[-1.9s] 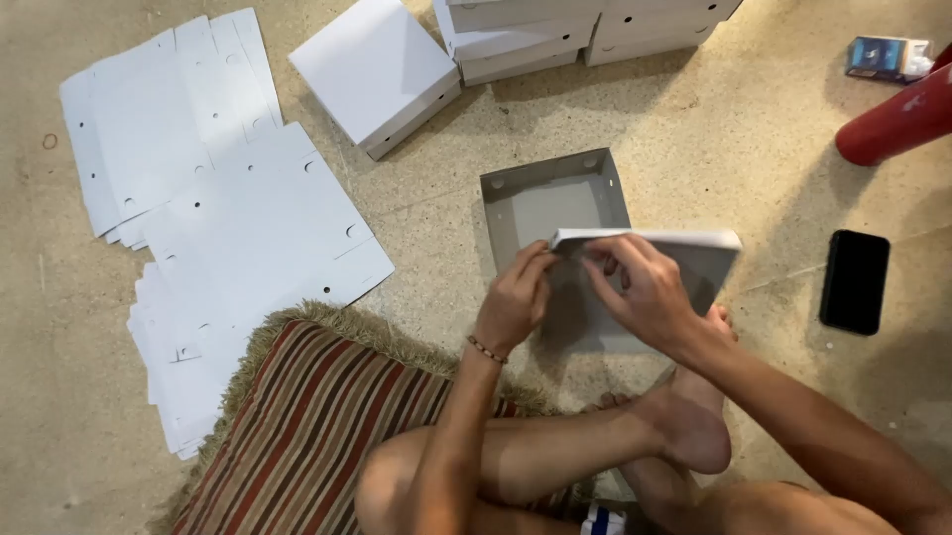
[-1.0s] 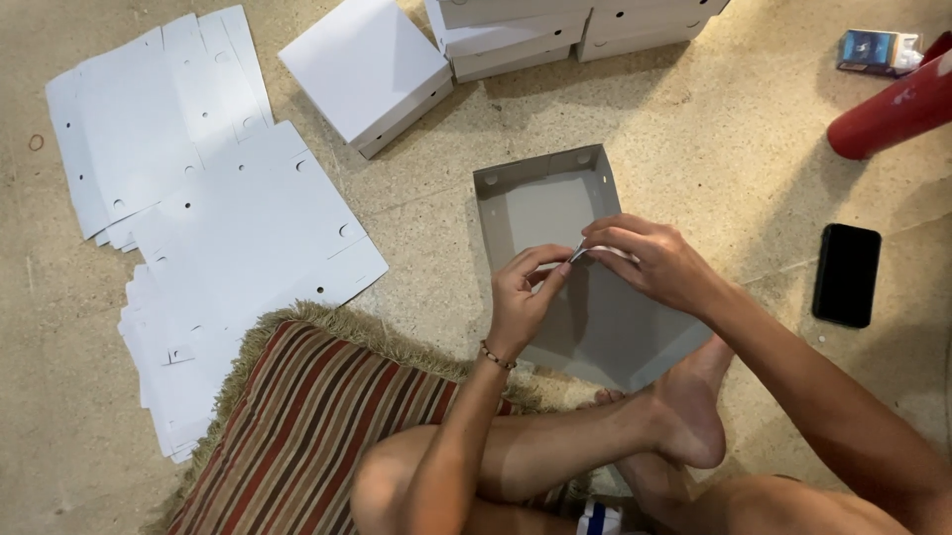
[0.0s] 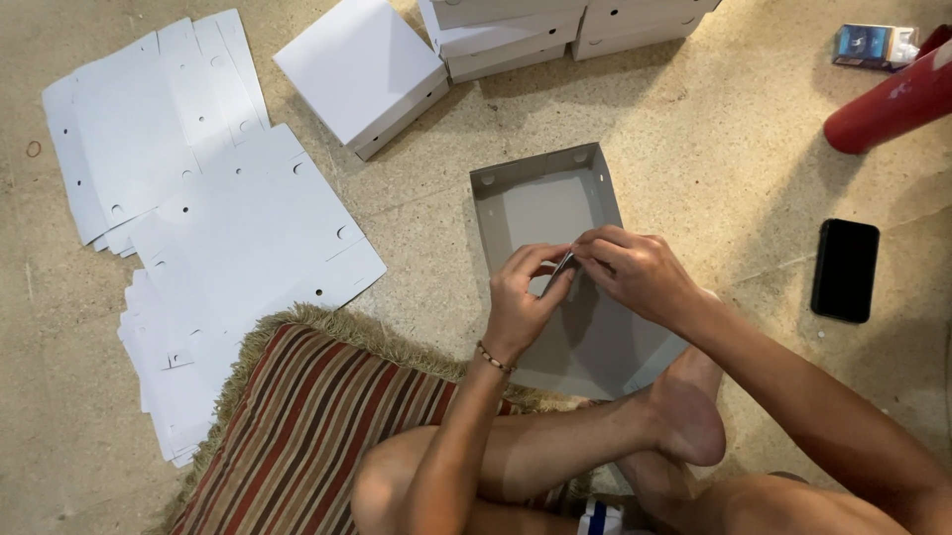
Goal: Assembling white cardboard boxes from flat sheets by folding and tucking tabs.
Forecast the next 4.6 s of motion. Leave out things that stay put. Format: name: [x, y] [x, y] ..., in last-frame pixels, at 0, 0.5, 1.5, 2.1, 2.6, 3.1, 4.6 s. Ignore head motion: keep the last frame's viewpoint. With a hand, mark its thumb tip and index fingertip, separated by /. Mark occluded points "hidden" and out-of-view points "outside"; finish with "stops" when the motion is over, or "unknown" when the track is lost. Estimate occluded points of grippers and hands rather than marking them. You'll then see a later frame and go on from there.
white cardboard box lid: [607, 327] [605, 332] [579, 195] [560, 212] stops
folded cardboard box base with gray inside: [543, 205] [543, 205] [543, 205] hidden hidden [564, 285] [567, 286]
left hand: [573, 268]/[568, 245] [566, 270]/[574, 262] [512, 281]/[511, 285] [486, 307]/[503, 264] [506, 289]/[493, 273] [506, 280]/[496, 264] [507, 273]/[490, 269]
right hand: [581, 254]/[581, 257] [578, 267]/[582, 259] [664, 245]/[661, 206] [619, 237]/[637, 205] [610, 239]/[627, 208] [613, 231]/[634, 204] [629, 252]/[631, 251]

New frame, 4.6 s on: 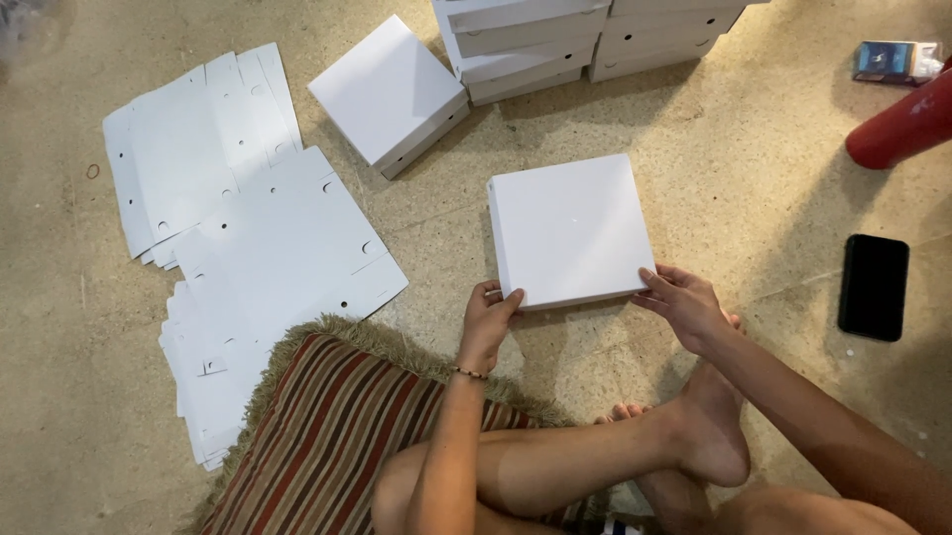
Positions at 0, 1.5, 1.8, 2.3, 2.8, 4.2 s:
white cardboard box lid: [571, 232] [562, 275] [579, 267] [503, 200] [367, 58] [363, 64]
folded cardboard box base with gray inside: [580, 302] [580, 346] [599, 336] [532, 273] [394, 145] [403, 120]
left hand: [521, 289]/[506, 285] [521, 295]/[490, 259] [536, 288]/[532, 296] [485, 259]/[435, 272] [332, 138]/[310, 174] [391, 273]/[355, 266]
right hand: [641, 268]/[645, 268] [600, 270]/[625, 215] [641, 284]/[652, 271] [667, 291]/[682, 252] [661, 311]/[666, 261] [673, 308]/[668, 273]

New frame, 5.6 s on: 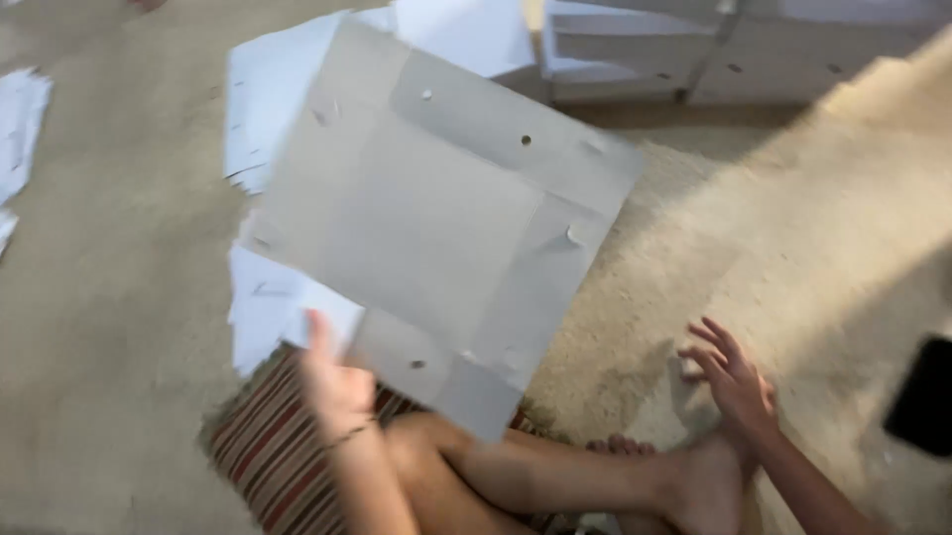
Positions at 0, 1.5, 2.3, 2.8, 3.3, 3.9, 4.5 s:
die-cut cardboard sheet, white and gray: [439, 230] [554, 275] [557, 275] [555, 279] [561, 282] [580, 255] [598, 275]
black smartphone: [922, 395] hidden hidden hidden outside stops
left hand: [318, 305]/[334, 301] [466, 271]/[441, 276] [458, 273]/[443, 270] [463, 279]/[442, 273] [448, 287]/[453, 295] [474, 300]/[451, 290] [634, 387]/[635, 379]

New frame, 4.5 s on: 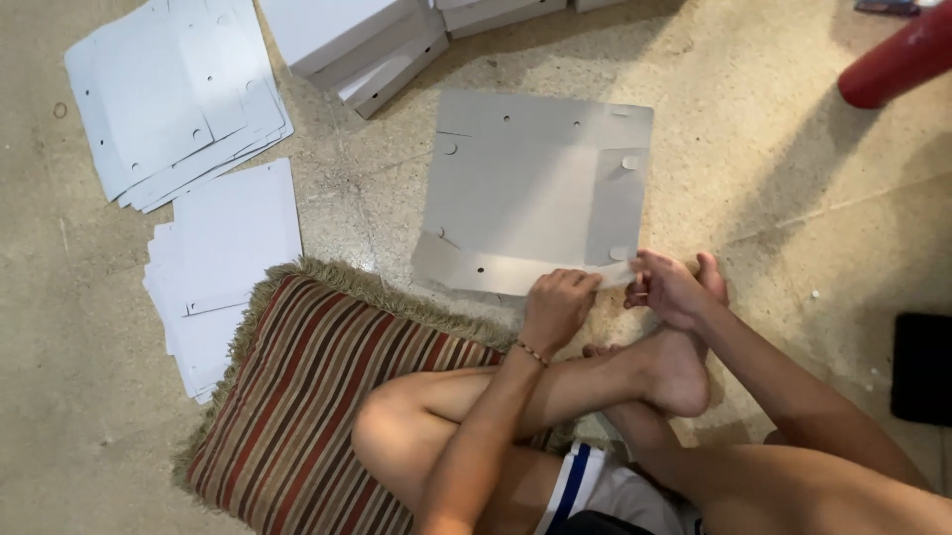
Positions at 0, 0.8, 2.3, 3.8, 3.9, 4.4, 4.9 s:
die-cut cardboard sheet, white and gray: [535, 196] [553, 195] [511, 186] [504, 193] [505, 193] [505, 201] [567, 224]
left hand: [594, 293]/[594, 286] [599, 279]/[590, 269] [604, 301]/[591, 281] [585, 281]/[575, 270] [583, 281]/[575, 270] [586, 281]/[579, 268] [625, 319]/[622, 312]
right hand: [634, 265]/[641, 254] [614, 279]/[618, 272] [607, 295]/[620, 294] [592, 300]/[592, 286] [591, 299]/[589, 286] [592, 307]/[588, 295] [643, 237]/[672, 204]

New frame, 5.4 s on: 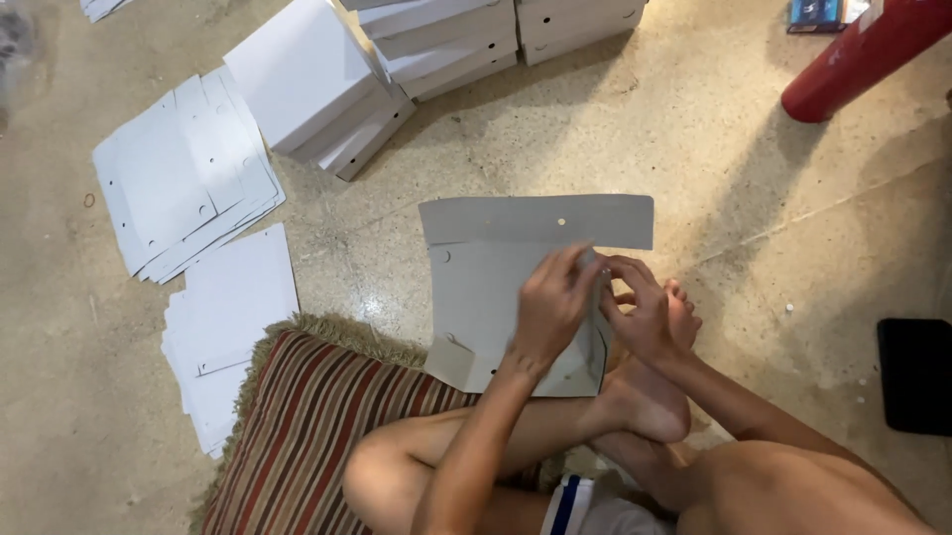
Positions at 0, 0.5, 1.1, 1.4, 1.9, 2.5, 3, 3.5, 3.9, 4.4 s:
die-cut cardboard sheet, white and gray: [509, 297] [516, 299] [491, 322] [478, 323] [474, 321] [483, 313] [484, 313] [470, 317] stops
left hand: [602, 267]/[589, 242] [574, 218]/[575, 199] [556, 310]/[547, 273] [550, 313]/[542, 279] [546, 317]/[541, 284] [552, 313]/[551, 284] [555, 321]/[553, 290] [540, 310]/[547, 299] [547, 310]/[547, 300] [541, 304]/[546, 296]
right hand: [596, 289]/[597, 258] [604, 279]/[596, 274] [581, 281]/[568, 269] [555, 297]/[564, 275] [556, 295]/[567, 261] [562, 293]/[580, 268] [557, 300]/[576, 278] [550, 304]/[564, 282] [553, 304]/[566, 281] [550, 302]/[568, 272]

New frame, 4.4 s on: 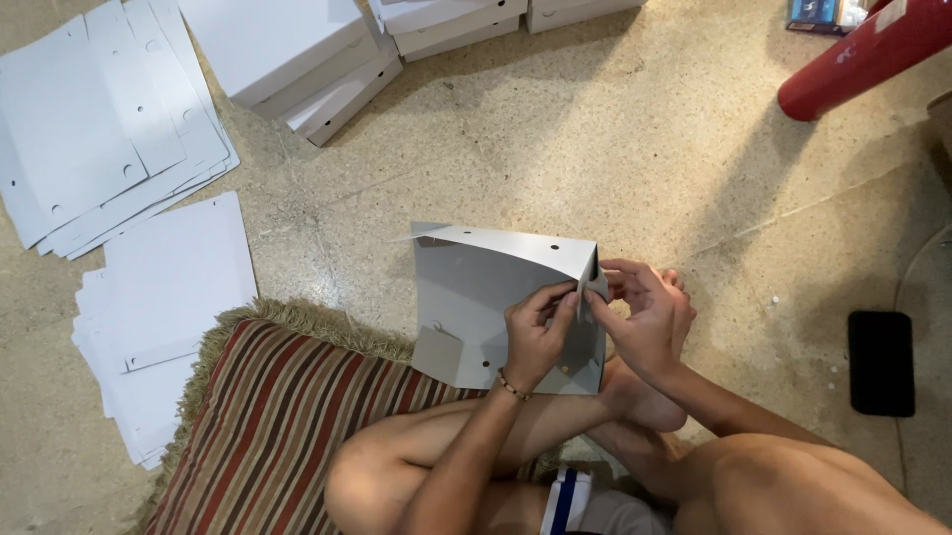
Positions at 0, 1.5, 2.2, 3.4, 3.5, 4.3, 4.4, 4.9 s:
die-cut cardboard sheet, white and gray: [495, 306] [497, 305] [507, 306] [511, 306] stops
left hand: [572, 296]/[575, 287] [576, 300]/[576, 289] [581, 295]/[585, 279] [599, 284]/[604, 291] [600, 284]/[605, 289] [607, 280]/[598, 271] [605, 280]/[604, 269] [604, 289]/[593, 274]
right hand: [582, 294]/[603, 261] [587, 294]/[607, 280] [609, 293]/[619, 270] [620, 295]/[625, 269] [620, 294]/[626, 268] [615, 297]/[628, 265] [614, 293]/[631, 262] [617, 287]/[643, 268]

